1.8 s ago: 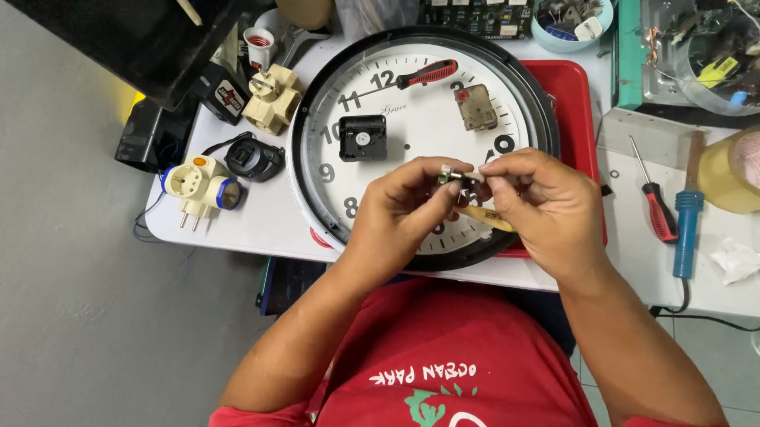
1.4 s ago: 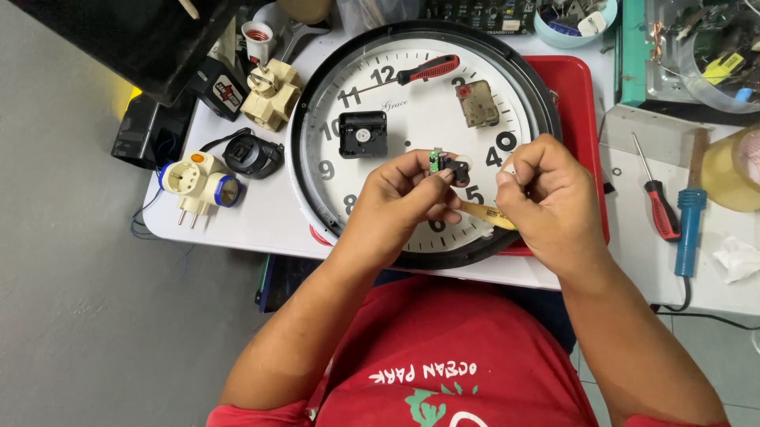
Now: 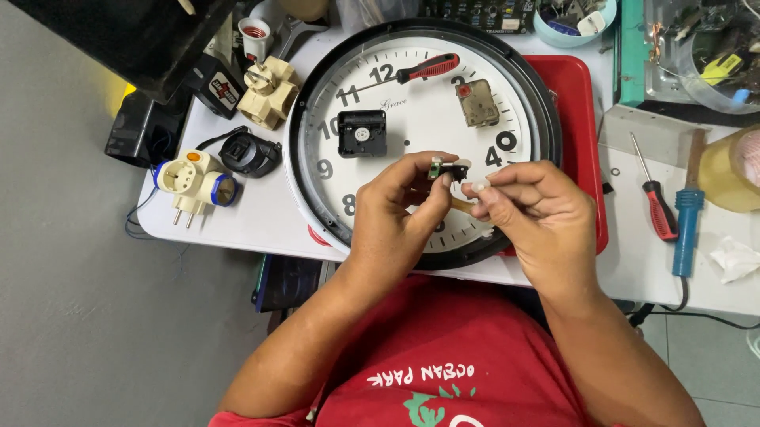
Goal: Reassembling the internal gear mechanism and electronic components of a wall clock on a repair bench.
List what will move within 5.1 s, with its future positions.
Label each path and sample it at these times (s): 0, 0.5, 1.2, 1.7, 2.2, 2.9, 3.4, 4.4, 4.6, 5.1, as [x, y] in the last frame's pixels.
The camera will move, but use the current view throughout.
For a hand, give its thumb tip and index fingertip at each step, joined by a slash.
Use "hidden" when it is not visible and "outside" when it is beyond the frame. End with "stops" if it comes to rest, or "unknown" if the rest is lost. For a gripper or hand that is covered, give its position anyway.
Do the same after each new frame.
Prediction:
black clock movement frame with green circuit board: [448, 171] [455, 176] [455, 172] [454, 170] [463, 203] [462, 204] [466, 198] [417, 130] [394, 131] [399, 144]
flat white plastic gear: [480, 186] [473, 193] [471, 181] [473, 176] [482, 194] [479, 191] [484, 187] [431, 126] [408, 126] [415, 143]
left hand: [447, 179]/[455, 162] [448, 181]/[455, 167] [453, 183]/[460, 168] [457, 183]/[465, 172] [463, 200]/[478, 184] [466, 200]/[473, 185] [467, 199]/[476, 178] [425, 138]/[430, 138] [400, 140]/[408, 129] [405, 153]/[413, 141]
right hand: [480, 192]/[486, 178] [478, 196]/[479, 187] [480, 178]/[481, 179] [482, 177]/[484, 180] [493, 196]/[498, 194] [485, 205]/[490, 197] [490, 194]/[486, 195] [519, 133]/[509, 136] [529, 186]/[520, 165] [493, 239]/[486, 226]

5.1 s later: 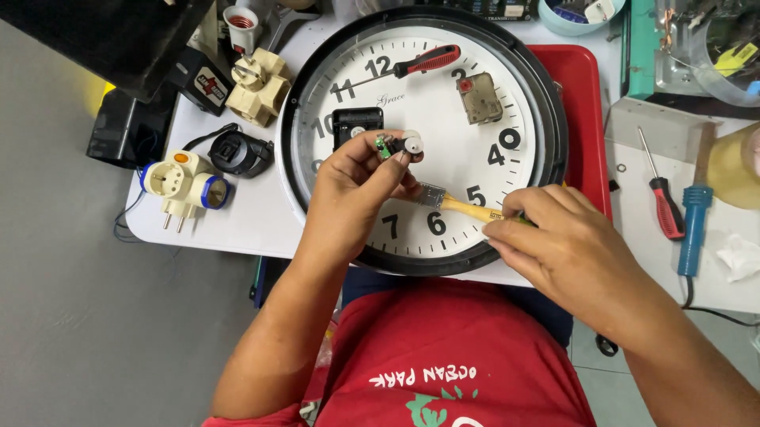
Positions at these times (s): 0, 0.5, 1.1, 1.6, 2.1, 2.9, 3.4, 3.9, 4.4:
black clock movement frame with green circuit board: [397, 146] [412, 152] [431, 189] [439, 194] [442, 199] [442, 200] [440, 200] [435, 193] [423, 173]
flat white plastic gear: [413, 145] [425, 144] [443, 179] [452, 186] [457, 189] [456, 191] [456, 190] [450, 184] [439, 166]
white plastic gear with long shaft: hidden [483, 250] [451, 227] [450, 227] [450, 222] [450, 219] [449, 218] [446, 220] [453, 228]
left hand: [403, 156]/[411, 142] [414, 164]/[420, 145] [422, 193]/[432, 171] [430, 198]/[439, 179] [434, 202]/[443, 184] [434, 200]/[443, 184] [432, 202]/[442, 184] [429, 197]/[435, 178] [428, 185]/[430, 162]
right hand: [496, 244]/[489, 230] [488, 251]/[478, 237] [458, 238]/[448, 228] [456, 243]/[445, 228] [455, 239]/[444, 224] [457, 237]/[451, 218] [455, 235]/[452, 218] [452, 237]/[446, 221] [451, 243]/[450, 229]

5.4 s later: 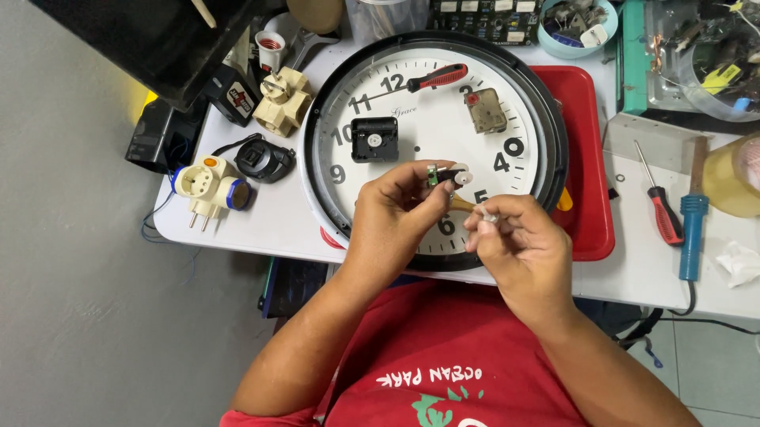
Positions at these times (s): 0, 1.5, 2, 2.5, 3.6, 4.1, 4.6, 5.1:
black clock movement frame with green circuit board: [445, 177] [452, 178] [454, 194] [453, 189] [457, 191] [467, 189] [465, 185] [472, 194]
white plastic gear with long shaft: [489, 217] [493, 212] [471, 226] [463, 217] [466, 208] [475, 201] stops
left hand: [453, 186]/[456, 171] [451, 189]/[457, 172] [448, 194]/[455, 177] [446, 193]/[451, 173] [444, 190]/[456, 167] [456, 196]/[467, 170] [456, 198]/[469, 166] [455, 199]/[472, 174]
right hand: [481, 224]/[479, 214] [491, 214]/[493, 205] [483, 235]/[479, 226] [478, 227]/[474, 222] [466, 219]/[468, 216] [477, 211]/[475, 214] [480, 209]/[482, 207] [478, 212]/[475, 211]

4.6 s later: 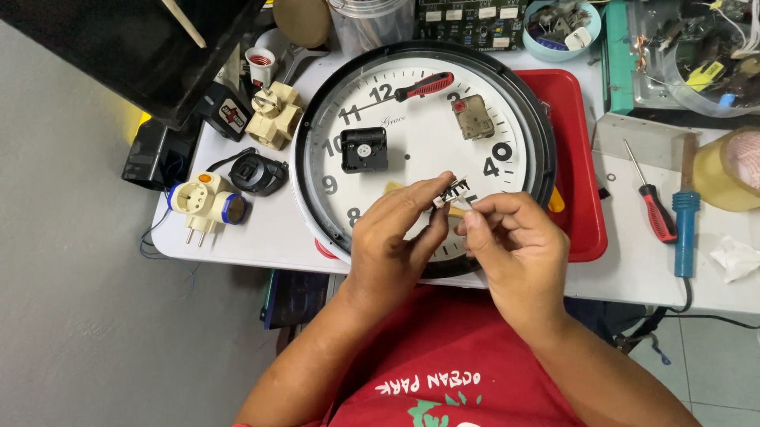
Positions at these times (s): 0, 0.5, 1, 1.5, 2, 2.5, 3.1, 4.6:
black clock movement frame with green circuit board: [451, 192] [458, 201] [458, 197] [458, 200] [463, 207] [455, 197] [453, 196] [450, 189]
white plastic gear with long shaft: [469, 205] [465, 209] [467, 206] [465, 207] [460, 225] [458, 207] [462, 205] [460, 198]
left hand: [444, 206]/[454, 174] [442, 207]/[456, 182] [445, 208]/[455, 179] [443, 208]/[455, 180] [450, 212]/[466, 197] [446, 208]/[453, 178] stops
right hand: [469, 214]/[471, 213] [467, 218]/[464, 217] [468, 213]/[467, 213] [468, 214]/[469, 209] [473, 217]/[458, 212] [466, 205]/[455, 209] [463, 217]/[466, 207] [465, 200]/[468, 201]

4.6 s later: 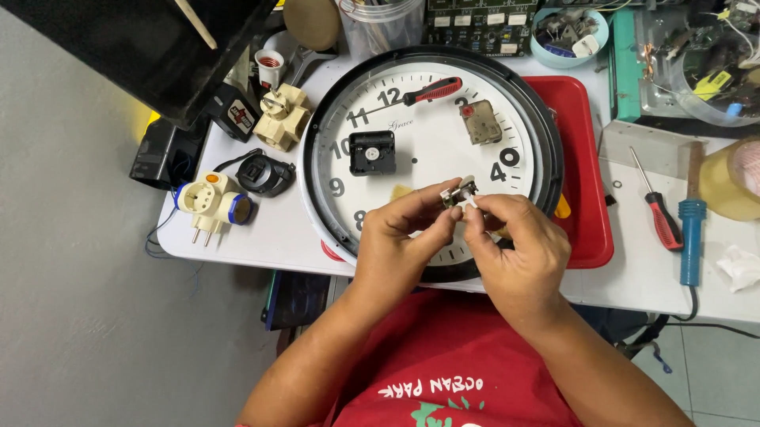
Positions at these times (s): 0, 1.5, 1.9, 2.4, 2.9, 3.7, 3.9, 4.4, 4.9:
black clock movement frame with green circuit board: [458, 192] [468, 200] [467, 201] [466, 200] [463, 201] [449, 180] [450, 180] [433, 173] [431, 171]
white plastic gear with long shaft: [468, 202] [469, 207] [469, 208] [468, 207] [467, 208] [459, 188] [456, 187] [437, 169] [434, 167]
left hand: [456, 214]/[457, 183] [463, 216]/[465, 183] [474, 224]/[462, 182] [469, 219]/[460, 183] [470, 220]/[457, 177] [442, 192]/[448, 171] [439, 187]/[448, 170] [416, 165]/[438, 172] [413, 164]/[436, 171]
right hand: [473, 203]/[477, 204] [480, 206]/[477, 204] [481, 205]/[477, 205] [483, 206]/[476, 208] [482, 205]/[475, 207] [458, 190]/[461, 191] [459, 192]/[461, 192] [498, 186]/[500, 182] [486, 255]/[476, 243]

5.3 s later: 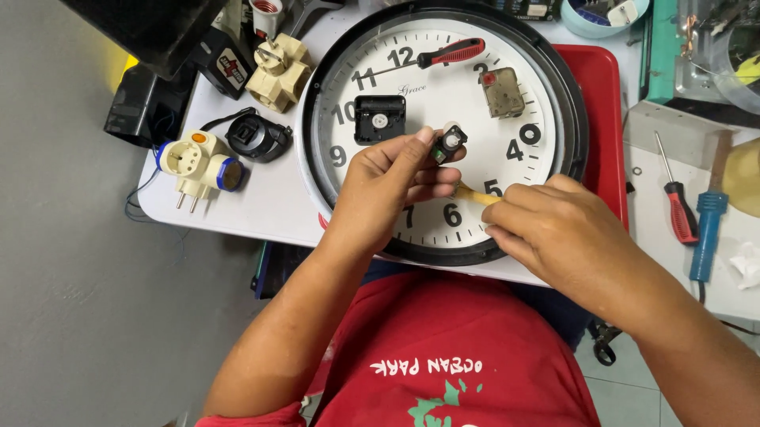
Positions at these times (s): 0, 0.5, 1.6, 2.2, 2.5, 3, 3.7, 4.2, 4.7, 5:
black clock movement frame with green circuit board: [448, 144] [455, 152] [467, 154] [475, 157] stops
white plastic gear with long shaft: [452, 140] [460, 148] hidden [481, 169] [480, 169] [479, 169] hidden hidden hidden hidden
small translucent plastic gear: hidden [517, 198] [510, 158] [500, 159] [493, 164] [499, 164] [501, 170] [507, 174] [506, 168] [506, 166]
left hand: [431, 134]/[454, 145] [439, 143]/[460, 156] [451, 158]/[468, 150] [461, 169]/[471, 150] [462, 169]/[472, 150] [462, 170]/[472, 151] [469, 177]/[477, 157] stops
right hand: [491, 229]/[497, 231] [518, 190]/[519, 173] [511, 166]/[519, 134] [504, 166]/[505, 146] [499, 171]/[499, 147] [506, 170]/[506, 154] [510, 175]/[506, 162] [516, 177]/[513, 166] [514, 168]/[512, 165] [516, 168]/[515, 164]

